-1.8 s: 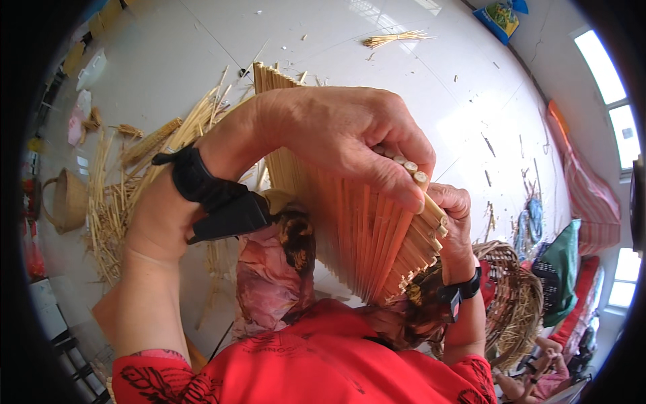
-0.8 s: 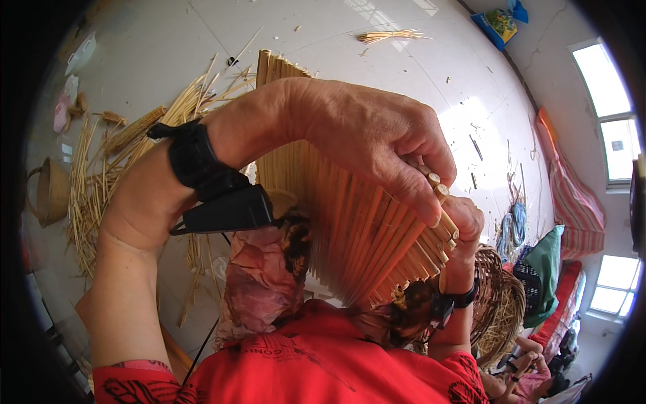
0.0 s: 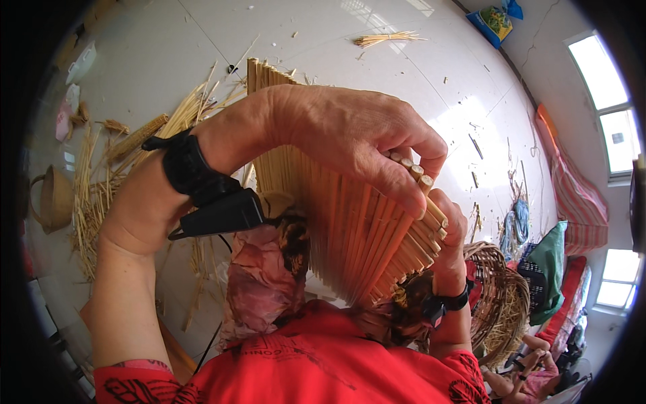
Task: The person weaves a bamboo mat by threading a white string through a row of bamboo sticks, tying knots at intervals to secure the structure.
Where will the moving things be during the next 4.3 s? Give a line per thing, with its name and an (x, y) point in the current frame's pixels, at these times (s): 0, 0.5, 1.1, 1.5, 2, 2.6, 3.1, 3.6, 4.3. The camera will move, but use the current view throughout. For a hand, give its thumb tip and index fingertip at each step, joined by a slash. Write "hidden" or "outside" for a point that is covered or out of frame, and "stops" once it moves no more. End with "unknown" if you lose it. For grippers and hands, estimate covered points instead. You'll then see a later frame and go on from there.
bamboo stick mat: (345, 207) (346, 207) (351, 257) (337, 274) (338, 256) (346, 259) (344, 258) (336, 249) (342, 246)
white string: hidden hidden hidden (350, 302) (343, 305) (339, 312) hidden hidden hidden
left hand: (413, 218)/(407, 187) (409, 225)/(407, 187) (340, 287)/(357, 227) (340, 369)/(343, 351) (329, 345)/(344, 332) (338, 348)/(351, 336) (332, 347)/(344, 338) (332, 349)/(342, 338) (313, 331)/(326, 323)
right hand: (412, 215)/(406, 209) (416, 214)/(407, 183) (456, 312)/(456, 299) (357, 348)/(353, 322) (343, 337)/(338, 327) (381, 316)/(379, 306) (377, 301)/(367, 284) (324, 322)/(323, 304) (334, 324)/(333, 301)

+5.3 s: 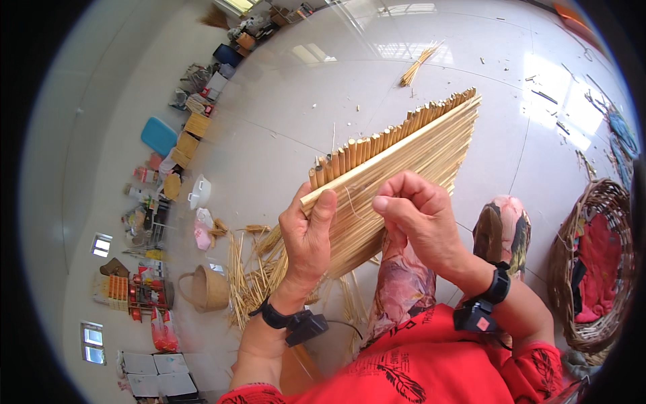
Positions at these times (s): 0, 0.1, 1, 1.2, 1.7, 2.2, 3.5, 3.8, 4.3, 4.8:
bamboo stick mat: (378, 180) (377, 172) (383, 169) (384, 170) (384, 171) (384, 171) (428, 232) (430, 229) (431, 229) (426, 226)
left hand: (329, 192)/(331, 191) (327, 188)/(332, 190) (330, 188)/(338, 184) (331, 189)/(339, 183) (333, 189)/(340, 186) (333, 190)/(341, 191) (429, 300)/(432, 284) (432, 299)/(434, 284) (436, 302)/(436, 283) (435, 295)/(431, 269)
right hand: (380, 198)/(380, 202) (367, 195)/(367, 200) (367, 203)/(358, 195) (369, 204)/(359, 194) (370, 205)/(357, 192) (370, 205)/(357, 193) (462, 311)/(453, 293) (464, 313)/(454, 290) (459, 306)/(451, 288) (456, 303)/(447, 288)

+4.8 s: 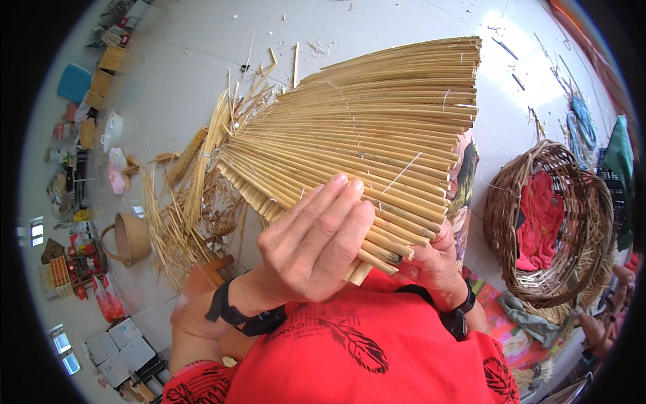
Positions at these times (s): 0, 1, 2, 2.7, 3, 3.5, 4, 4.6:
bamboo stick mat: (358, 139) (318, 81) (366, 136) (364, 136) (362, 141) (362, 140) (360, 137) (354, 146)
left hand: (372, 236)/(367, 200) (263, 136)/(251, 129) (376, 234)/(373, 204) (375, 238)/(373, 209) (381, 240)/(374, 207) (384, 239)/(376, 204) (389, 243)/(379, 202) (391, 229)/(396, 202)
right hand: (398, 245)/(386, 224) (306, 155)/(289, 138) (406, 244)/(394, 223) (408, 237)/(400, 224) (408, 234)/(400, 227) (415, 234)/(405, 226) (418, 229)/(406, 220) (415, 233)/(409, 208)

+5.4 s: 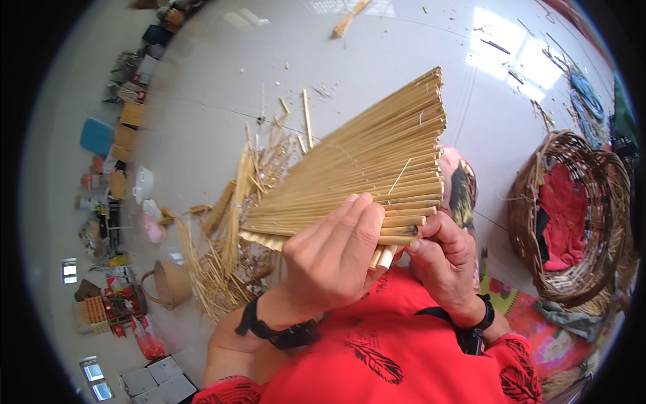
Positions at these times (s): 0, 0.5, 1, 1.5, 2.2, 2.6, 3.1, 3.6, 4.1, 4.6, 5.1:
bamboo stick mat: (363, 172) (347, 144) (310, 144) (308, 142) (310, 143) (340, 179) (359, 186) (354, 184) stops
white string: hidden (347, 197) (291, 180) (292, 181) (296, 179) hidden hidden hidden hidden hidden hidden
left hand: (383, 240)/(373, 209) (320, 192)/(299, 173) (272, 177)/(265, 182) (269, 178)/(265, 180) (275, 183)/(267, 181) (356, 251)/(345, 216) (366, 265)/(368, 242) (370, 264)/(360, 239) (364, 261)/(357, 240) (379, 269)/(361, 240) (371, 270)/(362, 244)
right hand: (410, 241)/(410, 244) (371, 221)/(368, 219) (311, 187)/(308, 180) (312, 189)/(310, 184) (322, 188)/(317, 181) (390, 252)/(380, 246) (403, 269)/(389, 253) (400, 266)/(387, 247) (404, 267)/(390, 258) (416, 273)/(395, 260) (405, 273)/(389, 241)

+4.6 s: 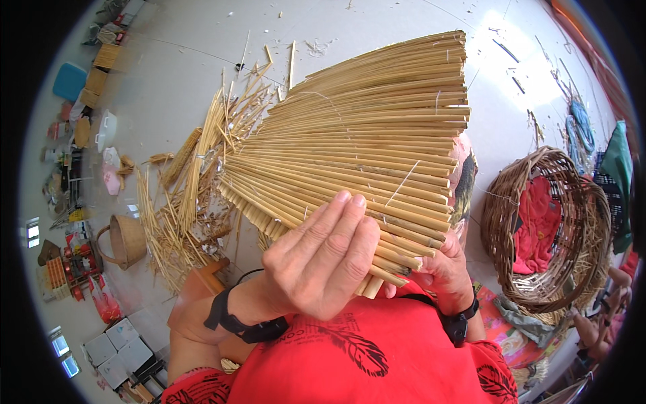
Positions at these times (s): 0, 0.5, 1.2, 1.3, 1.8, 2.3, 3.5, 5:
bamboo stick mat: (361, 151) (358, 148) (355, 151) (356, 153) (354, 148) (356, 147) (348, 150) (321, 96)
left hand: (375, 253)/(362, 217) (370, 255)/(363, 222) (372, 251)/(370, 220) (370, 250)/(371, 221) (377, 252)/(368, 219) (378, 252)/(370, 214) (372, 248)/(376, 217) (272, 155)/(261, 140)
right hand: (414, 262)/(395, 245) (401, 260)/(388, 221) (402, 249)/(393, 227) (401, 249)/(393, 229) (401, 252)/(390, 234) (405, 249)/(387, 222) (408, 247)/(398, 222) (327, 167)/(309, 159)

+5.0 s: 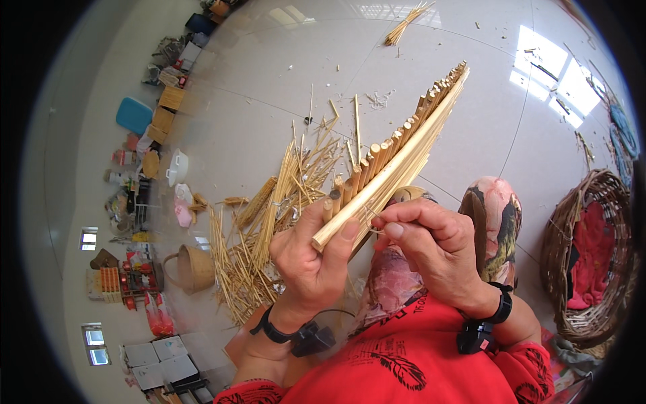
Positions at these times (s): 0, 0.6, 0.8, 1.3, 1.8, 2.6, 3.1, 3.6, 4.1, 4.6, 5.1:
bamboo stick mat: (386, 170) (386, 171) (387, 171) (389, 170) (415, 204) stops
left hand: (350, 218)/(341, 205) (352, 219)/(342, 206) (353, 220)/(341, 204) (356, 222)/(342, 199) (426, 285)/(416, 250) (428, 287)/(430, 263) (432, 289)/(435, 268) (443, 301)/(430, 268) (433, 294)/(436, 267) (434, 290)/(436, 266) (443, 299)/(434, 265)
right hand: (393, 227)/(379, 219) (393, 226)/(379, 222) (394, 228)/(380, 223) (395, 230)/(382, 224) (450, 280)/(441, 278) (464, 290)/(451, 263) (464, 290)/(456, 268) (464, 298)/(450, 278) (465, 299)/(450, 272) (467, 294)/(459, 269) (470, 288)/(461, 262)

